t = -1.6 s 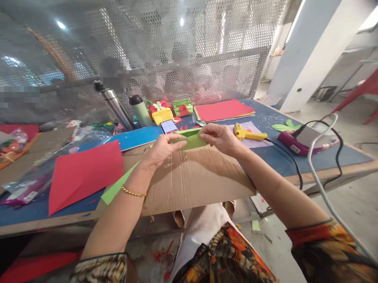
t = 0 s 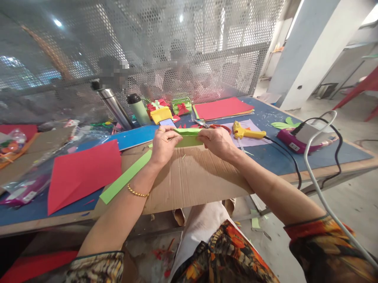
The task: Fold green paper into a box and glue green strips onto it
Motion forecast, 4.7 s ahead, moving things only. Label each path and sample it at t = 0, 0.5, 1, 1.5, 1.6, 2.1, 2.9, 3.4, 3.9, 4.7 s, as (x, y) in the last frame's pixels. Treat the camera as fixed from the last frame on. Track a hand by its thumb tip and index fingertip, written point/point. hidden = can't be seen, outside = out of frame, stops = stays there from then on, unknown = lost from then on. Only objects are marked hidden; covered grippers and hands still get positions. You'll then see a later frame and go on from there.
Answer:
folded green paper box: (190, 138) (190, 138) (192, 141) (191, 141) (191, 140) (190, 147) (191, 152) stops
long green paper strip: (128, 175) (128, 175) (128, 175) (128, 175) (128, 175) (128, 175) (135, 175) (145, 200) (194, 180) (197, 182)
left hand: (180, 137)/(181, 138) (181, 139)/(182, 138) (189, 142)/(190, 142) (183, 139)/(184, 140) (184, 139)/(186, 140) (144, 131)/(148, 133) (147, 161)/(139, 160) (160, 166)/(161, 150) (177, 176)/(179, 176) (181, 183)/(185, 187)
right hand: (200, 137)/(201, 143) (203, 140)/(195, 138) (198, 141)/(198, 146) (201, 141)/(201, 145) (201, 140)/(201, 145) (201, 143)/(203, 149) (208, 127)/(205, 126) (198, 133)/(196, 136) (213, 158)/(218, 163) (213, 176)/(212, 178)

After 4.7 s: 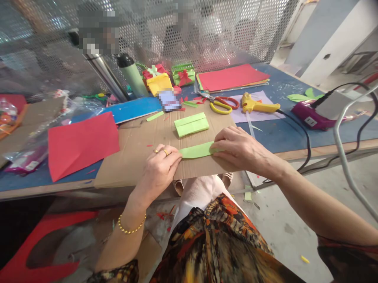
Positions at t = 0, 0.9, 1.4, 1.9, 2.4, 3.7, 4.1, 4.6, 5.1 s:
long green paper strip: (197, 151) (190, 155) (190, 155) (190, 154) stops
left hand: (179, 156)/(184, 160) (173, 157)/(175, 163) (174, 156)/(173, 159) (169, 153)/(169, 157) (162, 160)/(168, 164) (206, 183)/(200, 149) (201, 179)/(200, 149) (196, 180)/(200, 149) (194, 173)/(198, 150)
right hand: (215, 150)/(213, 153) (211, 148)/(216, 153) (212, 148)/(213, 151) (216, 145)/(218, 148) (220, 142)/(221, 145) (216, 147)/(216, 148) (198, 175)/(213, 162) (216, 177)/(236, 167) (191, 188)/(197, 155)

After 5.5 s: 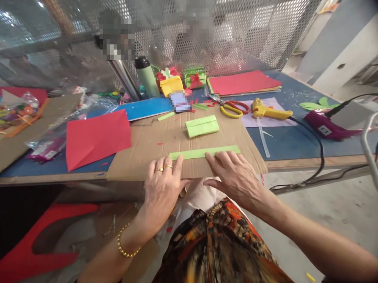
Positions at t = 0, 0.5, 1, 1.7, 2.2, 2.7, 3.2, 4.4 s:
left hand: (185, 175)/(180, 156) (178, 170)/(176, 157) (209, 184)/(199, 151) (187, 162)/(188, 160) (186, 153)/(188, 156) (188, 148)/(188, 155) (186, 146)/(187, 148) (201, 163)/(203, 147)
right hand: (200, 181)/(206, 155) (202, 182)/(207, 155) (202, 180)/(207, 157) (225, 155)/(229, 163) (224, 153)/(227, 158) (219, 150)/(222, 156) (217, 142)/(218, 147) (231, 136)/(231, 139)

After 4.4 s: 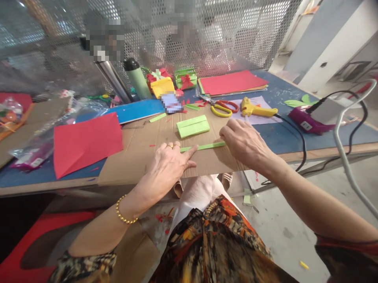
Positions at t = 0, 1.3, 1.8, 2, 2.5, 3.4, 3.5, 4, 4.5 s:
left hand: (193, 163)/(195, 147) (194, 161)/(186, 153) (174, 164)/(167, 154) (170, 165)/(154, 156) (205, 182)/(190, 149) (202, 182)/(188, 150) (199, 182)/(187, 150) (179, 172)/(170, 151) (181, 153)/(181, 147)
right hand: (221, 135)/(221, 138) (187, 183)/(191, 147) (189, 179)/(193, 149) (190, 178)/(193, 149) (188, 178)/(193, 149) (191, 187)/(194, 148) (185, 187)/(189, 151) (211, 177)/(213, 149) (208, 175)/(212, 148)

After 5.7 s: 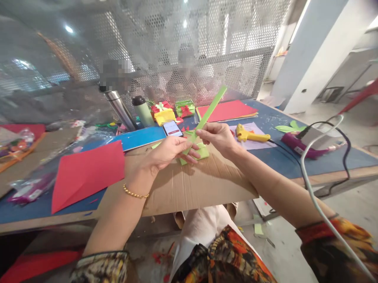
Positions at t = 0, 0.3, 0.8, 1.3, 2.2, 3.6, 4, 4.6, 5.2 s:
long green paper strip: (203, 122) (203, 124) (195, 130) (163, 113) (165, 118) (183, 129) (183, 130) (185, 132) (185, 133)
yellow hot glue gun: (249, 135) (249, 135) (249, 135) (247, 135) (242, 113) (210, 124) (210, 127) (210, 127) (211, 124)
left hand: (199, 141)/(198, 150) (200, 146)/(193, 153) (200, 154)/(196, 154) (181, 132)/(177, 134) (178, 130)/(176, 136) (192, 142)/(183, 150) (191, 144)/(184, 150) (190, 146)/(186, 150) (190, 147)/(185, 150)
right hand: (193, 130)/(204, 140) (189, 134)/(199, 143) (184, 145)/(199, 151) (246, 131)/(251, 135) (235, 126)/(233, 128) (204, 131)/(215, 142) (202, 133)/(200, 139) (205, 133)/(206, 141) (206, 132)/(207, 138)

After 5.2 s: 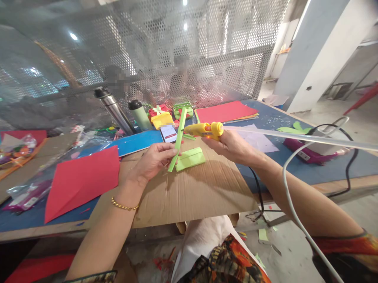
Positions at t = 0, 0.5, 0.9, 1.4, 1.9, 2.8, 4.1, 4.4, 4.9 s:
long green paper strip: (179, 139) (182, 142) (183, 144) (169, 133) (171, 133) (166, 129) (156, 123) (164, 129) (158, 153)
yellow hot glue gun: (206, 130) (217, 118) (221, 115) (207, 131) (200, 136) (196, 144) hidden (254, 138) (255, 154)
left hand: (183, 154)/(179, 156) (183, 158)/(179, 161) (183, 159)/(180, 163) (178, 145)/(178, 149) (181, 147)/(180, 152) (177, 143)/(175, 147) (169, 137)/(169, 141) (176, 143)/(174, 144) (183, 165)/(178, 165)
right hand: (200, 138)/(203, 144) (210, 127)/(222, 135) (216, 122)/(227, 131) (202, 138)/(218, 152) (198, 143)/(206, 152) (196, 150)/(198, 155) unknown

